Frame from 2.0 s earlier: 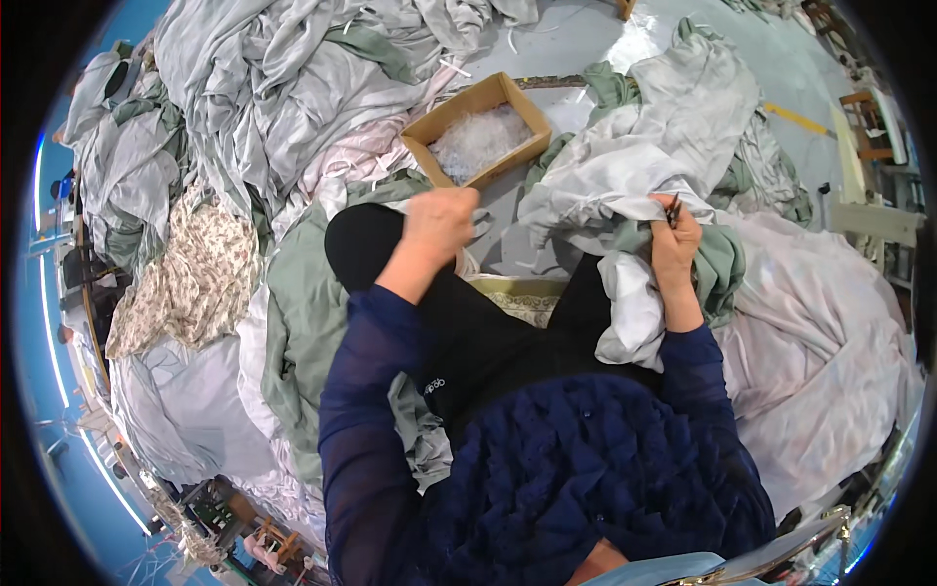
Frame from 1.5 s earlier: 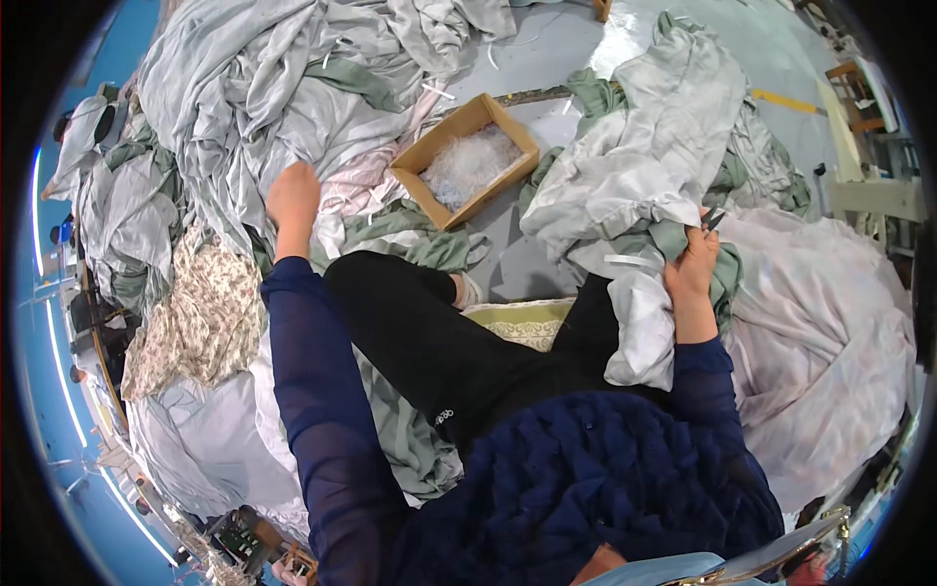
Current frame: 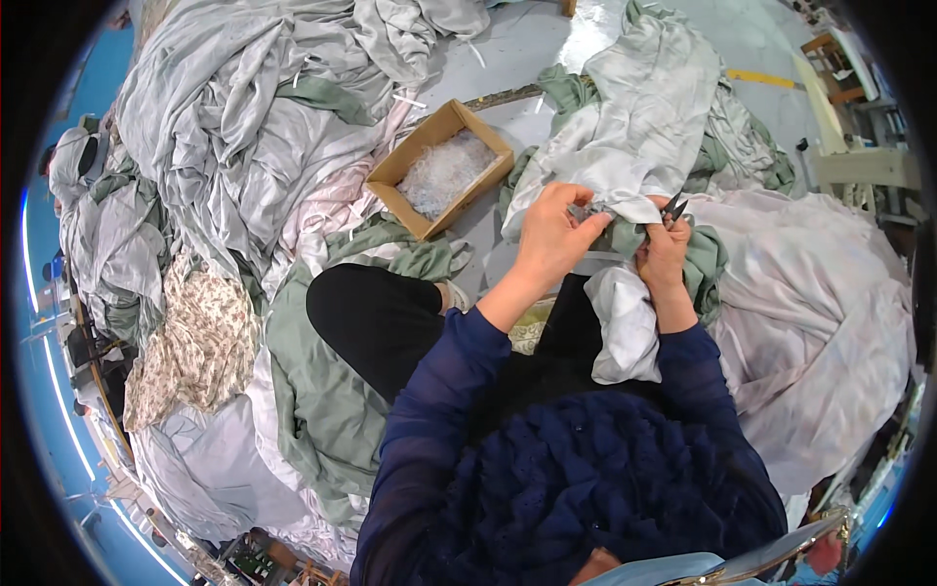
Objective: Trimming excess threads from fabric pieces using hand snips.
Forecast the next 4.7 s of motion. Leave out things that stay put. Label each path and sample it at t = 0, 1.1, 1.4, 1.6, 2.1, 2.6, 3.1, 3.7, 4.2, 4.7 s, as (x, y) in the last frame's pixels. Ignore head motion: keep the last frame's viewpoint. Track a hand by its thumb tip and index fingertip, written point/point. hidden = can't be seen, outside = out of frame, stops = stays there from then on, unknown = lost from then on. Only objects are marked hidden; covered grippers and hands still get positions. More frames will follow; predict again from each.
black thread snips: (672, 209) (647, 212) (641, 213) (628, 219) (643, 214) (647, 213) (681, 243) (652, 300) (610, 242) (621, 241)
light grey and green fabric cover: (627, 170) (628, 174) (627, 179) (620, 181) (612, 182) (611, 181) (620, 196) (615, 222) (605, 213) (604, 209)
left hand: (599, 220)/(591, 198) (576, 220)/(573, 223) (576, 222)/(571, 229) (545, 229)/(540, 230) (435, 186)/(433, 189) (572, 226)/(571, 219) (585, 245)/(584, 249) (595, 295)/(593, 293) (580, 272)/(575, 266) (581, 249)/(577, 244)
right hand: (643, 212)/(643, 202) (620, 216)/(617, 207) (618, 219)/(613, 212) (611, 224)/(607, 217) (619, 218)/(616, 210) (621, 217)/(619, 208) (654, 240)/(652, 234) (642, 311)/(648, 277) (603, 254)/(601, 232) (611, 253)/(602, 229)

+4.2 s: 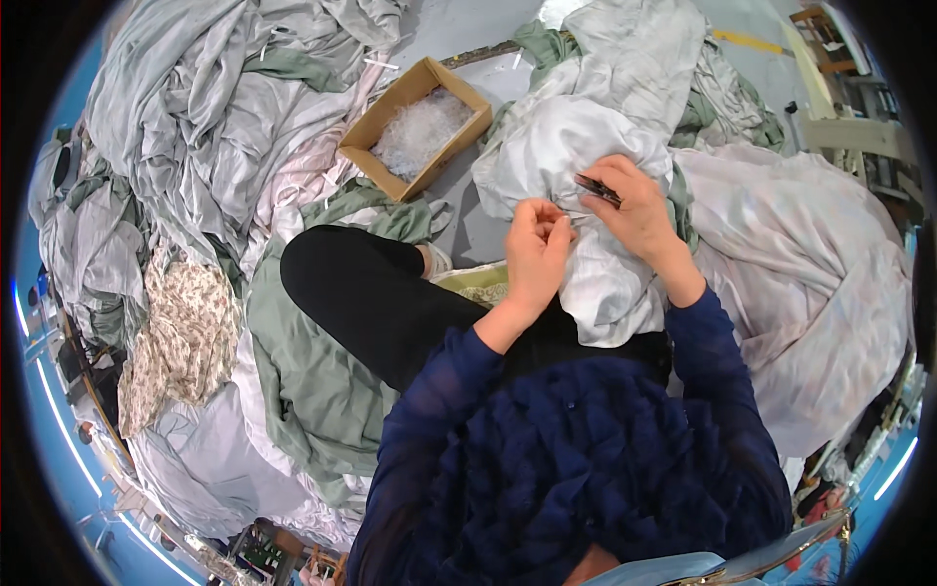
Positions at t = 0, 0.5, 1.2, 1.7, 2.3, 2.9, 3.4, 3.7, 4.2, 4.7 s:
black thread snips: (599, 189) (611, 187) (576, 203) (571, 204) (598, 185) (668, 184) (741, 197) (746, 202) (707, 197) (702, 200)
light grey and green fabric cover: (593, 158) (592, 155) (593, 155) (594, 156) (588, 154) (598, 147) (621, 149) (624, 151) (612, 159) (611, 159)
left hand: (568, 221)/(563, 215) (568, 197)/(563, 192) (553, 204)/(551, 206) (554, 205)/(551, 208) (455, 134)/(438, 122) (563, 182)/(544, 148) (589, 199)/(567, 168) (590, 197)/(575, 172) (572, 223)/(570, 208) (604, 217)/(591, 212)
right hand: (592, 201)/(589, 178) (601, 200)/(590, 175) (592, 214)/(582, 194) (591, 213)/(580, 198) (603, 210)/(596, 174) (644, 183)/(654, 186) (712, 180)/(722, 188) (719, 182)/(726, 190) (692, 189)/(698, 195) (686, 190)/(690, 197)

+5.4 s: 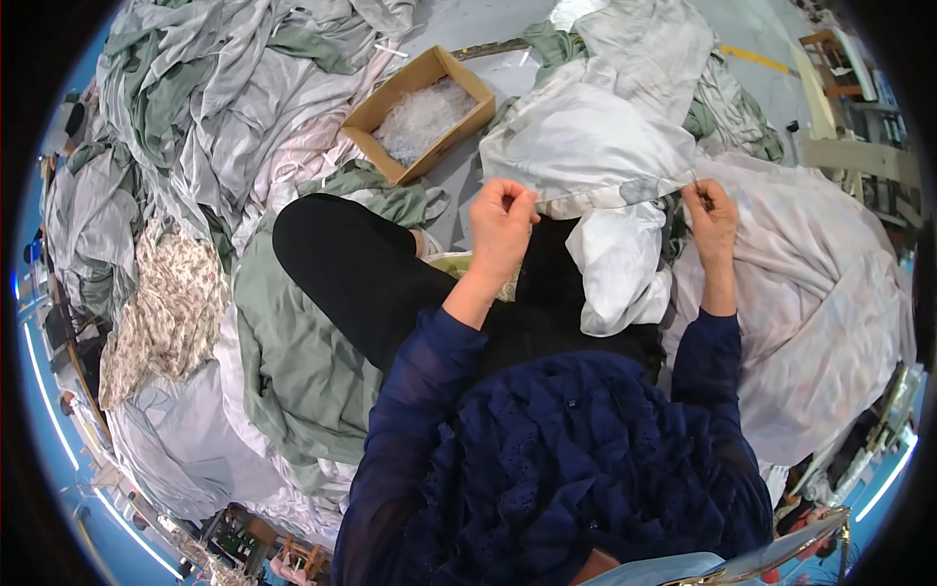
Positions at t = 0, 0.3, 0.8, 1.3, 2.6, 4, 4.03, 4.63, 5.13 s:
black thread snips: (703, 196) (703, 195) (700, 196) (702, 198) (687, 197) (770, 176) (773, 177) (843, 140) (779, 102)
light grey and green fabric cover: (606, 154) (606, 152) (606, 154) (603, 155) (604, 153) (607, 143) (609, 139) (669, 128) (652, 137)
left hand: (530, 191)/(523, 197) (455, 152)/(454, 159) (476, 150)/(469, 159) (305, 129)/(306, 121) (590, 192)/(589, 192) (528, 191)/(534, 179) (525, 187)/(532, 177) (559, 188)/(549, 138) (415, 158)/(429, 157)
right hand: (687, 188)/(691, 195) (687, 187)/(692, 195) (687, 189)/(689, 195) (688, 189)/(690, 195) (679, 191)/(680, 197) (744, 166)/(744, 166) (750, 163)/(750, 164) (822, 123)/(817, 124) (769, 105)/(775, 118)

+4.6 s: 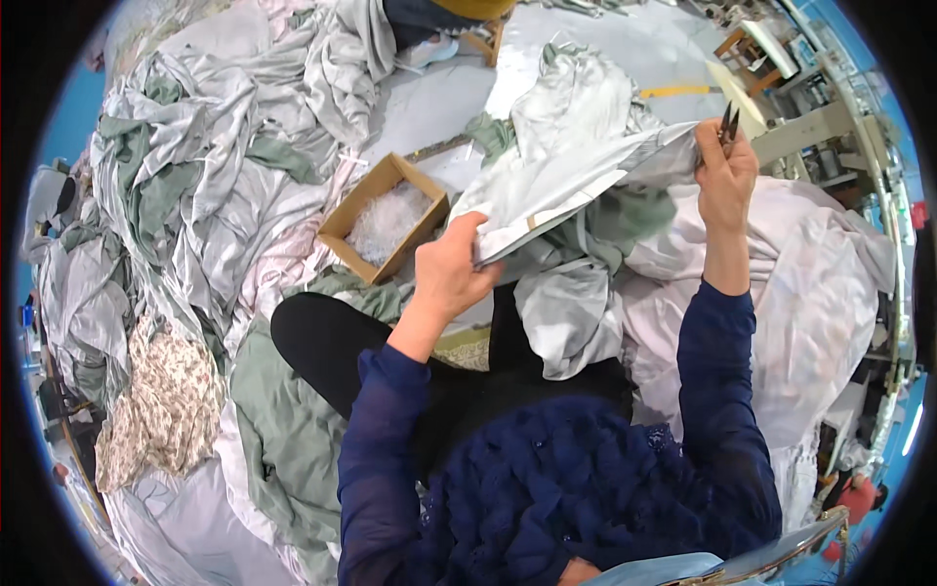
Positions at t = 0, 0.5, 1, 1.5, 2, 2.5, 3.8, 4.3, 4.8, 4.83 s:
black thread snips: (728, 130) (675, 127) (609, 174) (580, 171) (601, 172) (638, 206) (677, 232) (617, 187) (591, 206) (583, 206)
light grey and green fabric cover: (574, 188) (569, 199) (541, 206) (506, 209) (513, 208) (518, 211) (522, 230) (552, 213) (549, 196) (550, 196)
left hand: (500, 261)/(484, 222) (383, 256)/(394, 254) (376, 261)/(379, 254) (371, 266)/(377, 257) (362, 249)/(369, 250) (370, 290)/(370, 284) (380, 329)/(373, 329) (525, 244)/(508, 213) (548, 216)/(548, 218) (548, 216)/(548, 217)
right hand: (705, 126)/(701, 130) (666, 134)/(675, 142) (597, 174)/(604, 173) (566, 180)/(574, 186) (582, 180)/(587, 186) (625, 205)/(626, 198) (661, 238)/(658, 224) (598, 196)/(606, 205) (569, 198)/(574, 190) (564, 204)/(568, 195)

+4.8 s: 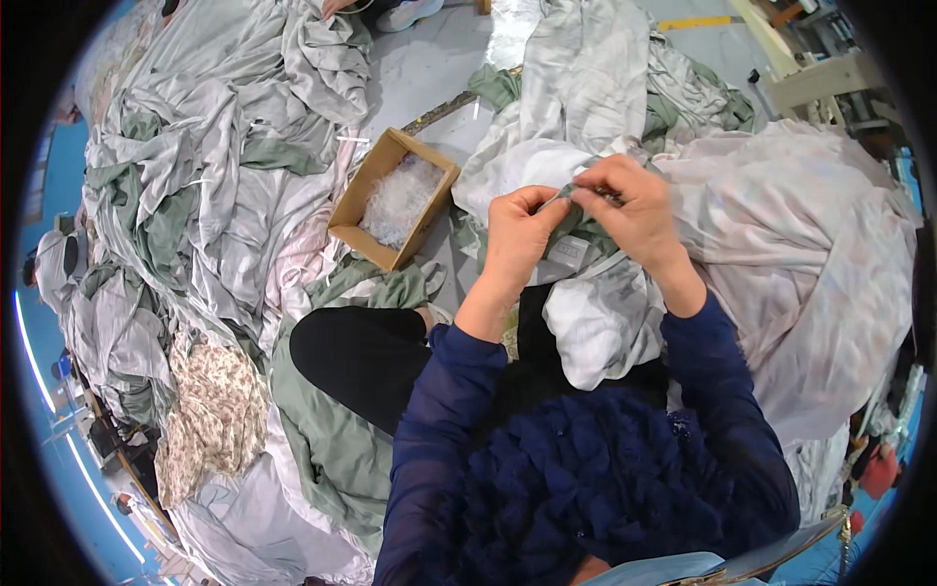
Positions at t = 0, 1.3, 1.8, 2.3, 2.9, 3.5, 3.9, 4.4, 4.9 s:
black thread snips: (609, 192) (631, 249) (632, 261) (609, 250) (607, 249) (606, 248) (605, 247) (632, 246) (586, 228)
light grey and green fabric cover: (568, 179) (565, 194) stops
left hand: (568, 202)/(569, 201) (577, 239)/(580, 231) (578, 249)/(582, 244) (581, 255)/(588, 249) (587, 259)/(588, 256) (586, 255)/(589, 250) (585, 251)/(588, 250) (577, 240)/(572, 240) (574, 225)/(572, 222)
right hand: (586, 190)/(590, 179) (609, 247)/(617, 253) (619, 260)/(617, 231) (621, 261)/(620, 235) (620, 261)/(618, 238) (619, 258)/(618, 240) (619, 256)/(617, 239) (623, 251)/(624, 229) (596, 241)/(597, 219)

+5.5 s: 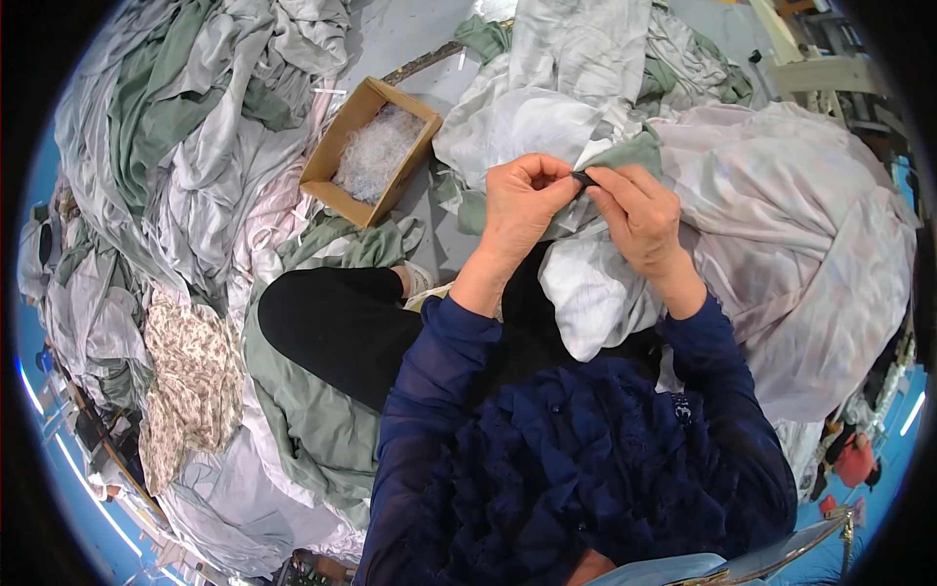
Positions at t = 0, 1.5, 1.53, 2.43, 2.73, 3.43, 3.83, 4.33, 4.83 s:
black thread snips: (584, 179) (726, 188) (728, 192) (569, 219) (569, 221) (579, 219) (582, 220) (593, 228) (614, 241)
light grey and green fabric cover: (562, 142) (557, 172) (558, 174) (551, 174) (559, 164) (561, 169) (562, 165) (567, 165) (564, 180)
left hand: (576, 180)/(573, 178) (550, 339)/(556, 328) (554, 341)/(559, 329) (547, 300)/(554, 291) (553, 255)/(548, 233) (533, 249)/(524, 242) (517, 222)/(511, 224) (546, 241)/(547, 231) (561, 267)/(556, 265)
right hand: (598, 189)/(597, 169) (706, 182)/(706, 183) (708, 183)/(707, 184) (563, 244)/(569, 249) (566, 248)/(562, 246) (568, 242)/(563, 241) (568, 245)/(567, 243) (580, 252)/(580, 250) (582, 275)/(577, 243)

